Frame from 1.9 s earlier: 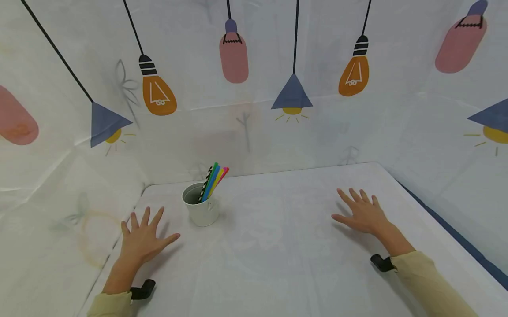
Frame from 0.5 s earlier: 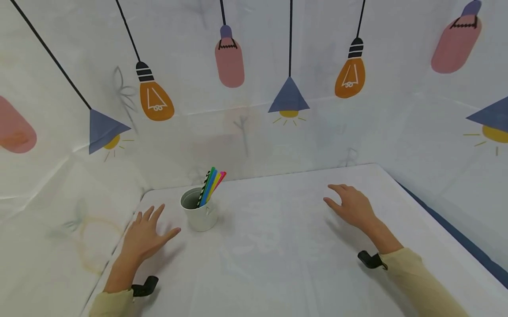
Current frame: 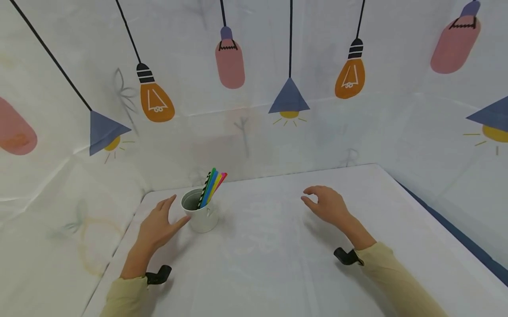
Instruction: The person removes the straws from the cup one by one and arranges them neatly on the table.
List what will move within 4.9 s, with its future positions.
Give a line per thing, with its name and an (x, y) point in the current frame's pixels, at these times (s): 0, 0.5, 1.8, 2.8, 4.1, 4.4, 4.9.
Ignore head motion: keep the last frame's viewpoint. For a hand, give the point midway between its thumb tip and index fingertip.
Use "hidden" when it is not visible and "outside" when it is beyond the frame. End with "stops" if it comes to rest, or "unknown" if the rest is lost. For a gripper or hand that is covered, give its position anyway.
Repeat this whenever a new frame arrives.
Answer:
yellow straw: (211, 195) (211, 195) (214, 195) (222, 186) (255, 164) (253, 179) (247, 199)
left hand: (179, 208) (187, 203) (193, 202) (194, 203) (195, 203) (195, 203) (202, 200)
right hand: (305, 198) (271, 196) (218, 194) (224, 180) (256, 147) (252, 163) (245, 184)

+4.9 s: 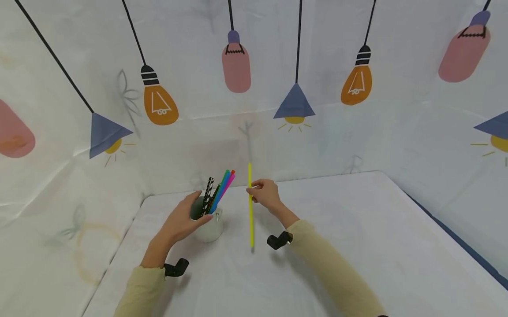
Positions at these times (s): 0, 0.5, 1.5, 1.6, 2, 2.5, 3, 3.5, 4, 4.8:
yellow straw: (251, 205) (248, 219) (246, 228) (246, 227) (244, 227) stops
right hand: (249, 189) (245, 202) (245, 213) (244, 213) (242, 213) (242, 211) (242, 212) (240, 202) (225, 195) (225, 191)

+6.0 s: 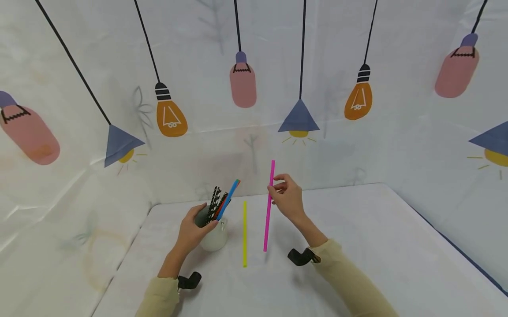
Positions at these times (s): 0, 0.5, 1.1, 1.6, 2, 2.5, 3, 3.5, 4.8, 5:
pink straw: (269, 206) (267, 219) (262, 228) (261, 232) stops
right hand: (271, 185) (264, 197) (259, 207) (258, 214) (258, 216) (257, 216) (257, 216) (257, 217) (256, 208) (250, 199)

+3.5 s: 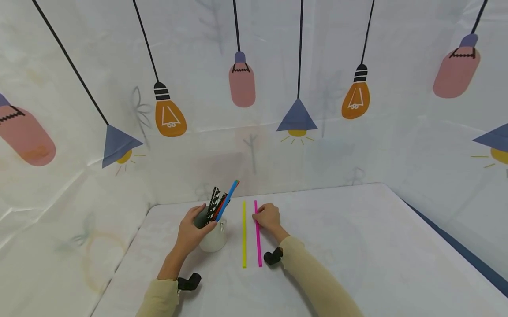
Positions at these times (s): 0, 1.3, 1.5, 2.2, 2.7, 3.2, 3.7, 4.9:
green straw: (225, 202) (225, 202) (225, 202) (226, 202) (228, 199) (249, 178) (265, 196) (274, 231)
right hand: (255, 217) (255, 208) (249, 199) (227, 197) (230, 192) (260, 155) (270, 171) (272, 208)

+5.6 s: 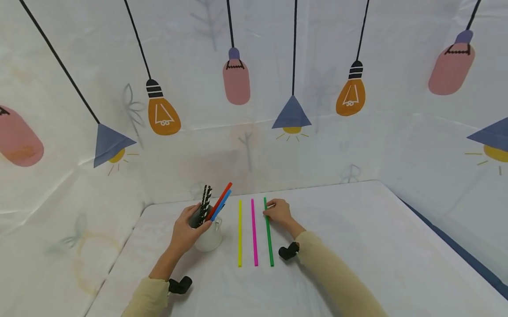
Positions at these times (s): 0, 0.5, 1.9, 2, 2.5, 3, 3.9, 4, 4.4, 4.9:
blue straw: (220, 207) (220, 207) (220, 207) (220, 207) (220, 207) (220, 207) (219, 208) (219, 208) (220, 208) (244, 186)
right hand: (265, 212) (265, 212) (265, 211) (265, 211) (267, 211) (260, 208) (220, 205) (218, 207) (224, 203) (254, 173)

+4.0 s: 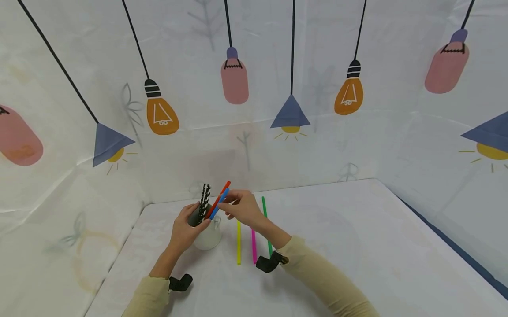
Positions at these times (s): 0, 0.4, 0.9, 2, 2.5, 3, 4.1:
blue straw: (217, 207) (219, 207) (242, 184) (278, 204) (285, 216) (287, 224) (283, 228)
right hand: (217, 206) (222, 201) (252, 172) (281, 180) (282, 193) (284, 204) (280, 210)

